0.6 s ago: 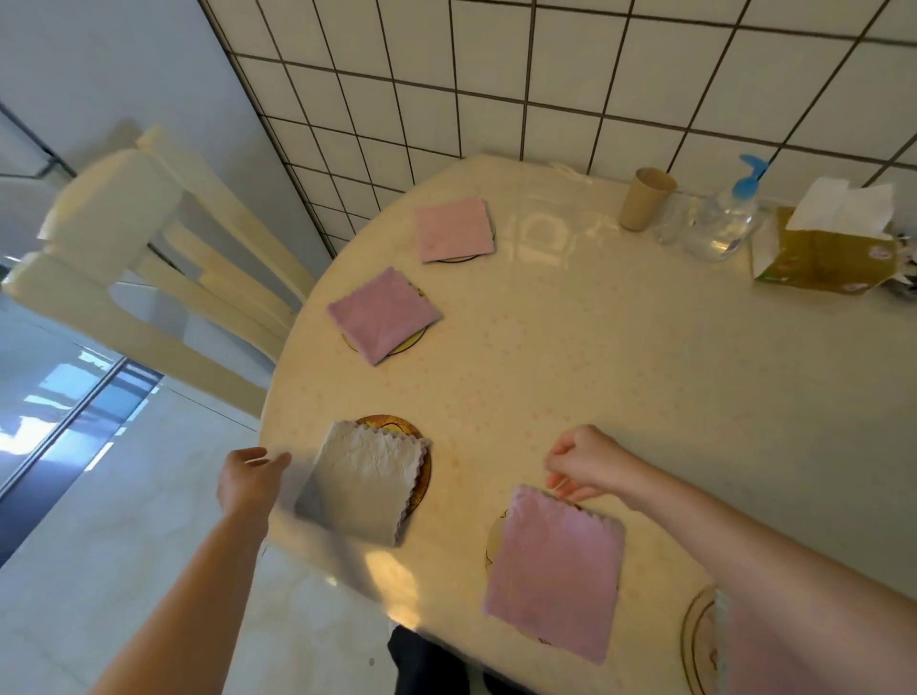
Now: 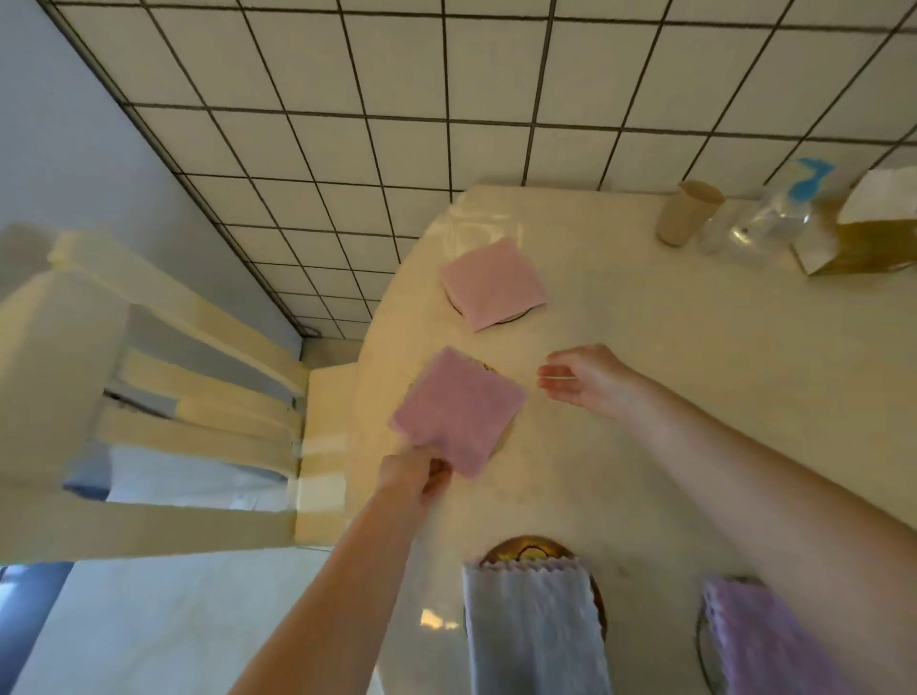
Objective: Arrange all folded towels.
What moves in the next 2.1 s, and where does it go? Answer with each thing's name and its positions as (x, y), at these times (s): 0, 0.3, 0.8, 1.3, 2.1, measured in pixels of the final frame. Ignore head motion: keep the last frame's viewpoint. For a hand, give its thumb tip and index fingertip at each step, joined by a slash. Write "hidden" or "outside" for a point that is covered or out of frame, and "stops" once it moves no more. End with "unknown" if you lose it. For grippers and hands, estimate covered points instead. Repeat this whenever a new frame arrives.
left hand: (450, 456)/(445, 454) (442, 447)/(439, 445) (437, 429)/(438, 435) (436, 403)/(428, 401) (438, 391)/(434, 375)
right hand: (546, 366)/(547, 364) (526, 319)/(525, 319) (517, 281)/(523, 286) (500, 261)/(514, 267) (519, 286)/(512, 272)

